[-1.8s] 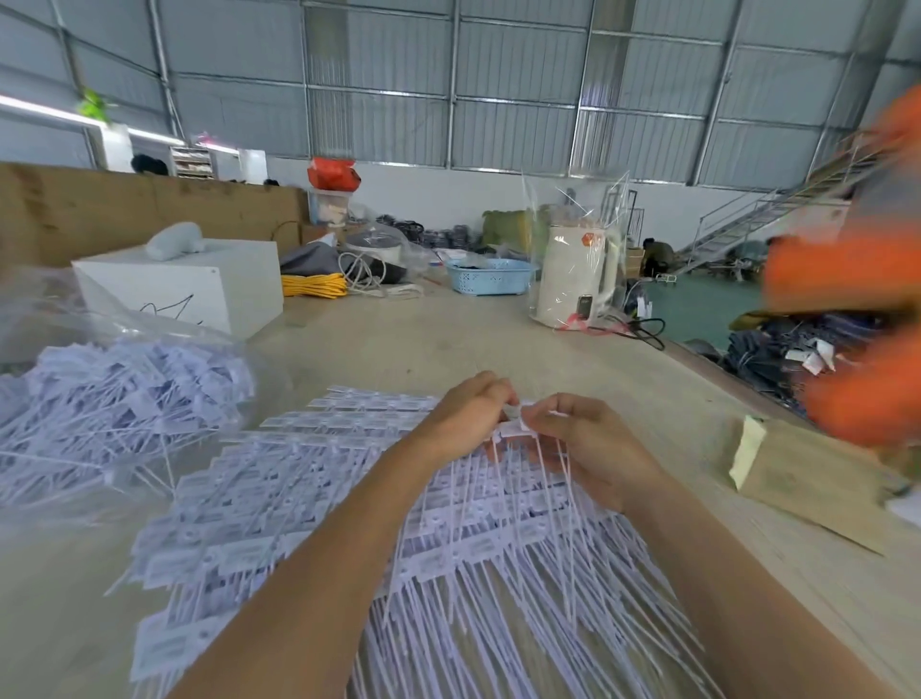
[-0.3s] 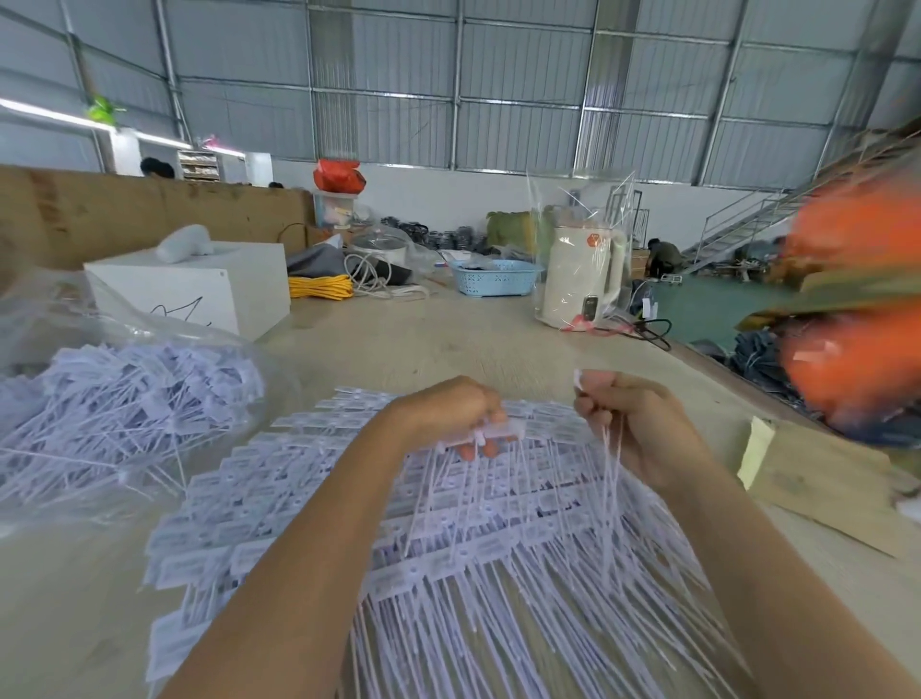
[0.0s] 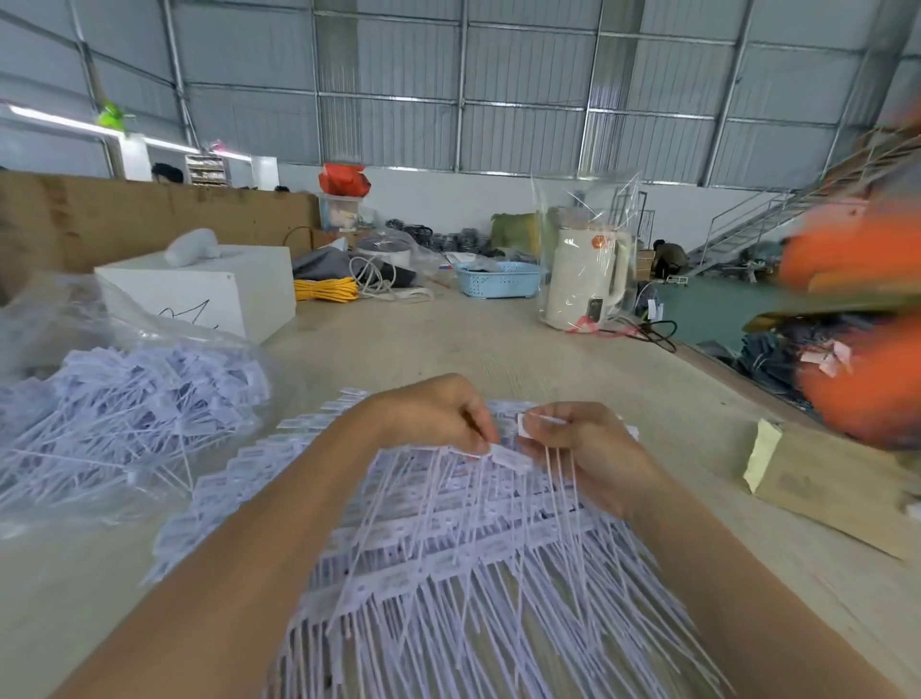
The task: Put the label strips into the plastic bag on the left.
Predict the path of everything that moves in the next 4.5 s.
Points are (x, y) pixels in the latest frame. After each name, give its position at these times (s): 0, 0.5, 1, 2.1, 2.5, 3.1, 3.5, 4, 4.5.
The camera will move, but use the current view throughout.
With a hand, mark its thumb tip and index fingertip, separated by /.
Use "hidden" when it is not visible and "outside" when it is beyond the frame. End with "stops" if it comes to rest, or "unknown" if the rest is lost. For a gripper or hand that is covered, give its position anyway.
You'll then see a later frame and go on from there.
white plastic label strip: (518, 453) (523, 430) (520, 427) (505, 432) (517, 430) (619, 376) (554, 396) (516, 423) (525, 414)
left hand: (483, 448)/(495, 444) (495, 423)/(478, 446) (496, 415)/(470, 433) (488, 440)/(500, 404) (518, 444)/(508, 395) (463, 400)/(436, 422) (449, 436)/(478, 446) (495, 435)/(500, 397) (497, 425)/(487, 418)
right hand: (520, 422)/(518, 429) (521, 421)/(523, 417) (517, 430)/(518, 427) (509, 430)/(512, 430) (507, 437)/(512, 434) (598, 380)/(609, 373) (545, 405)/(544, 404) (507, 434)/(519, 426) (516, 422)/(536, 408)

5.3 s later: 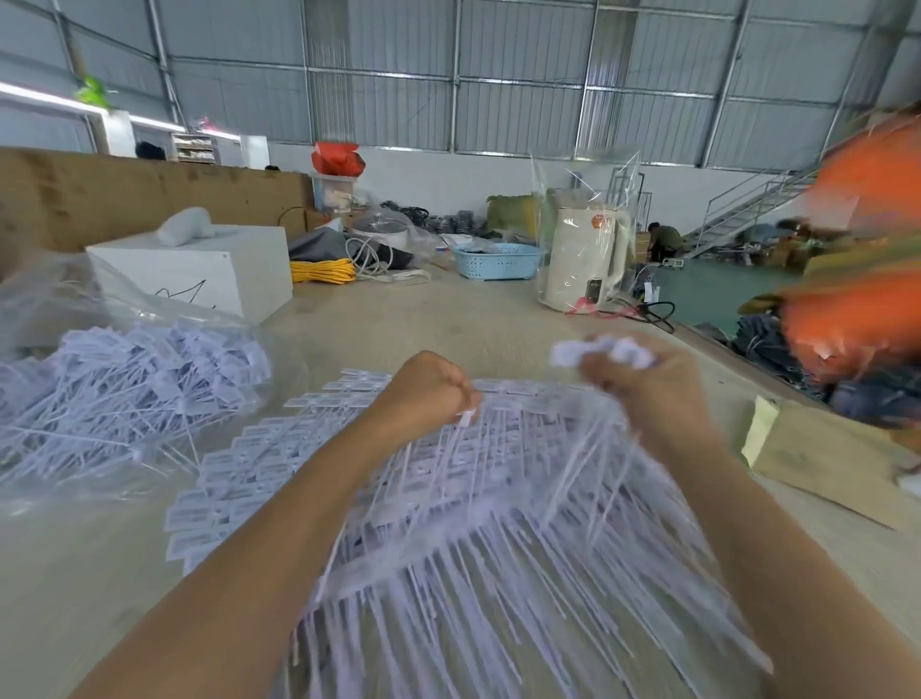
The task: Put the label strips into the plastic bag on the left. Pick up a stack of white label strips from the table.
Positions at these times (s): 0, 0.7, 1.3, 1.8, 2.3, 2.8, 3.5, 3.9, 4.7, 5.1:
white plastic label strip: (602, 353) (665, 335) (584, 358) (546, 340) (265, 357) (48, 350) (90, 341) hidden hidden hidden
white plastic label strip: hidden hidden hidden hidden hidden hidden hidden (423, 427) (501, 366) (506, 416)
left hand: (474, 392)/(471, 413) (570, 507)/(558, 421) (589, 445)/(563, 391) (506, 389)/(489, 427) (204, 420)/(213, 434) (42, 400)/(55, 399) (92, 391)/(92, 380) (428, 445)/(422, 403) (495, 343)/(485, 355) (498, 392)/(495, 413)
right hand: (582, 364)/(589, 348) (649, 330)/(658, 324) (565, 360)/(564, 345) (527, 339)/(535, 336) (264, 362)/(276, 356) (170, 401)/(190, 367) (197, 425)/(216, 401) (488, 393)/(499, 389) (529, 414)/(535, 408) (518, 419)/(513, 420)

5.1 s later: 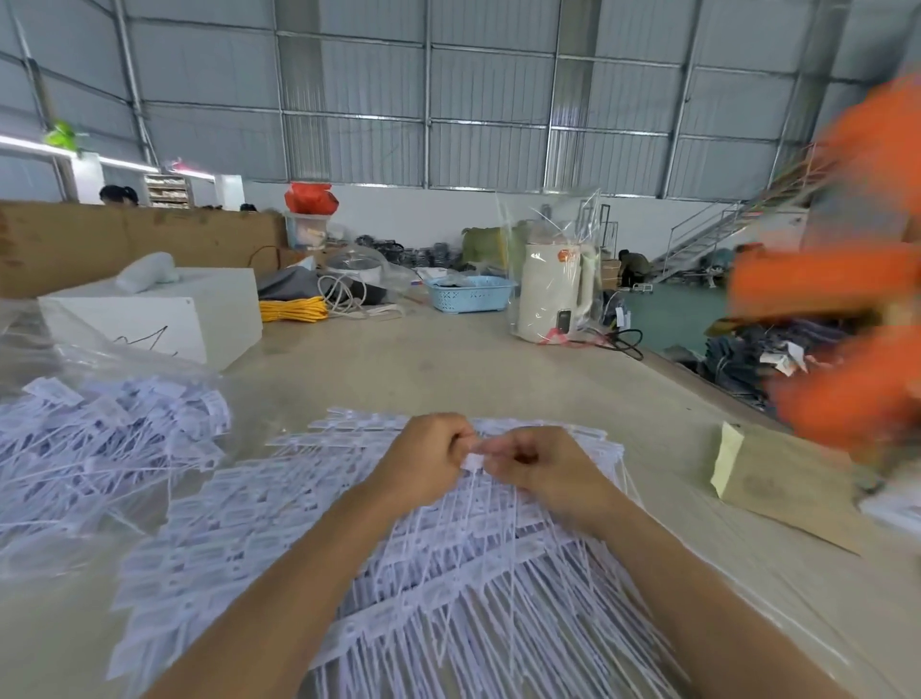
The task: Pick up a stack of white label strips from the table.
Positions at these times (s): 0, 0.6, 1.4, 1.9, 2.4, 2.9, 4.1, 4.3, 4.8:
white plastic label strip: (472, 458) (486, 436) (471, 446) (471, 464) (489, 438) (489, 448) (475, 457) (492, 430) (478, 431)
left hand: (464, 434)/(461, 455) (479, 415)/(465, 460) (478, 428)/(449, 455) (452, 410)/(462, 433) (463, 421)/(447, 449) (478, 432)/(468, 468) (454, 387)/(461, 416) (453, 393)/(458, 392) (469, 413)/(464, 431)
right hand: (484, 461)/(479, 462) (488, 445)/(486, 441) (555, 420)/(555, 425) (460, 454)/(456, 456) (492, 434)/(481, 430) (492, 451)/(490, 449) (463, 454)/(461, 455) (496, 427)/(496, 430) (485, 427)/(483, 422)

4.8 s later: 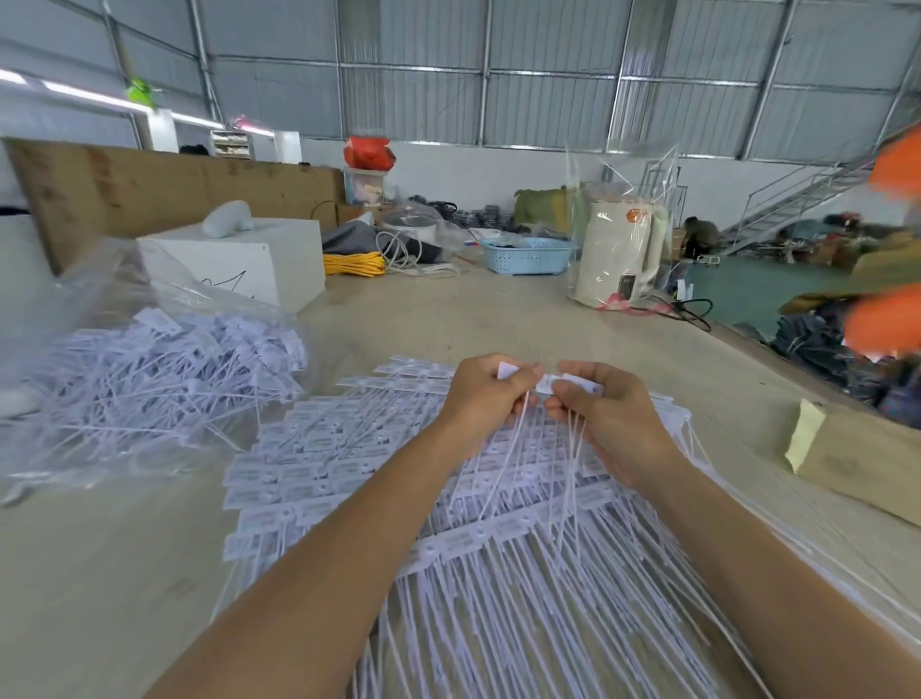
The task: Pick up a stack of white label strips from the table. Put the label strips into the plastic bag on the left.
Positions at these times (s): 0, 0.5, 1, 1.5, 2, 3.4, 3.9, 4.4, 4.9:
white plastic label strip: (547, 383) (546, 392) (539, 391) (576, 377) (526, 366) (419, 306) (87, 336) (108, 334) hidden
left hand: (538, 365)/(534, 382) (534, 367)/(529, 397) (518, 388)/(517, 397) (507, 336)/(508, 359) (515, 341)/(516, 352) (417, 348)/(433, 361) (85, 378)/(96, 383) (128, 371)/(116, 360) (487, 499)/(480, 415)
right hand: (555, 381)/(553, 375) (549, 390)/(548, 394) (565, 399)/(552, 382) (563, 371)/(563, 384) (511, 361)/(512, 360) (429, 321)/(421, 318) (228, 397)/(236, 355) (244, 432)/(234, 408) (487, 382)/(491, 372)

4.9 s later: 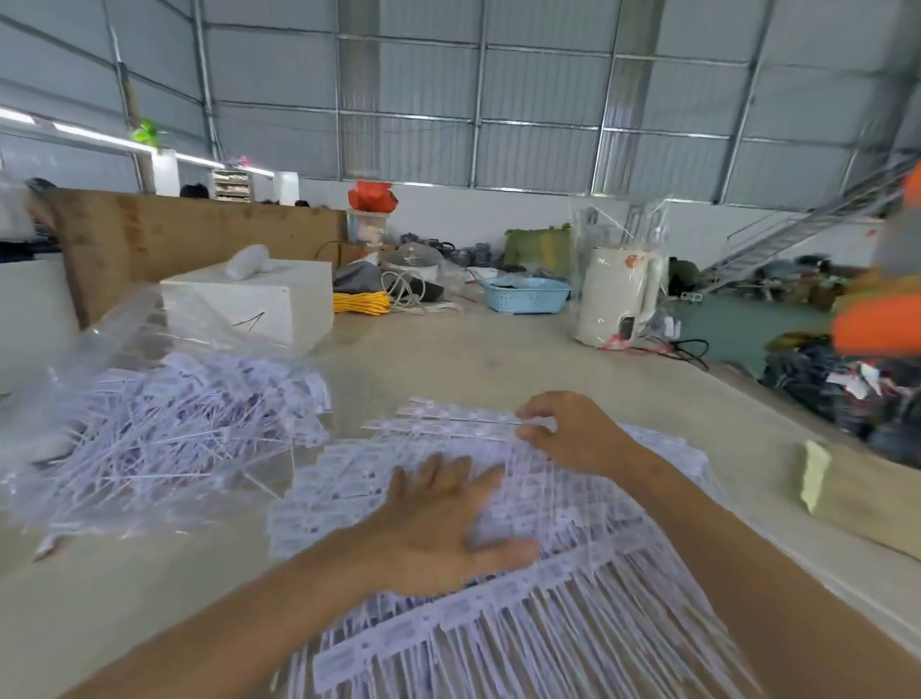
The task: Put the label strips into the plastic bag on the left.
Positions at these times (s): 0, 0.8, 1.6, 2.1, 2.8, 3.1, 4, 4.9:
white plastic label strip: (489, 417) (549, 410) (520, 386) (546, 356) (516, 367) (506, 413) (499, 398) (580, 426)
left hand: (533, 547)/(513, 460) (519, 415)/(494, 402) (507, 382)/(487, 360) (501, 349)/(477, 334) (473, 372)/(454, 383) (472, 419)/(434, 430) (461, 406)/(435, 409) (592, 434)/(575, 452)
right hand: (515, 427)/(516, 416) (629, 430)/(624, 448) (608, 429)/(624, 433) (677, 374)/(678, 359) (656, 385)/(645, 374) (625, 432)/(626, 431) (680, 400)/(634, 431) (602, 411)/(613, 423)

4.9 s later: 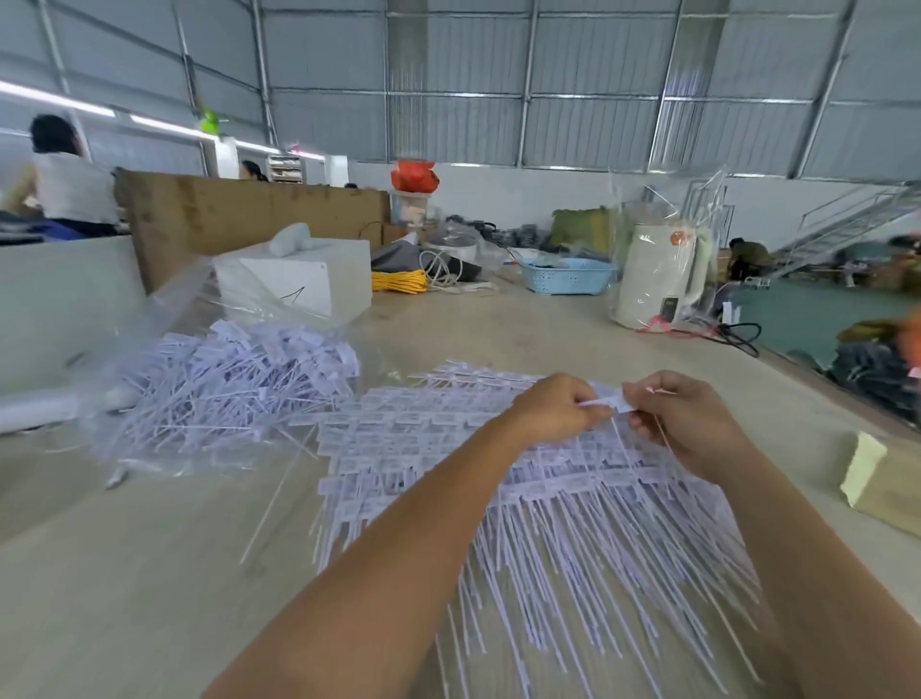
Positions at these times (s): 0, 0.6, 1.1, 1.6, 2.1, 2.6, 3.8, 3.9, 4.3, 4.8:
white plastic label strip: (602, 402) (588, 413) (593, 409) (583, 401) (578, 401) (582, 396) (570, 401) (567, 403) (573, 402) (543, 402)
left hand: (611, 409)/(593, 426) (592, 399)/(587, 407) (572, 419)/(602, 408) (576, 388)/(556, 411) (573, 382)/(546, 419) (572, 392)/(559, 417) (557, 377)/(541, 421) (557, 380)/(533, 414) (561, 383)/(534, 408) (549, 383)/(522, 405)
right hand: (623, 386)/(633, 398) (675, 370)/(661, 377) (605, 367)/(613, 384) (595, 385)/(611, 394) (582, 393)/(587, 404) (603, 387)/(604, 394) (582, 384)/(583, 395) (575, 396)/(571, 413) (576, 394)/(580, 406) (693, 363)/(690, 369)

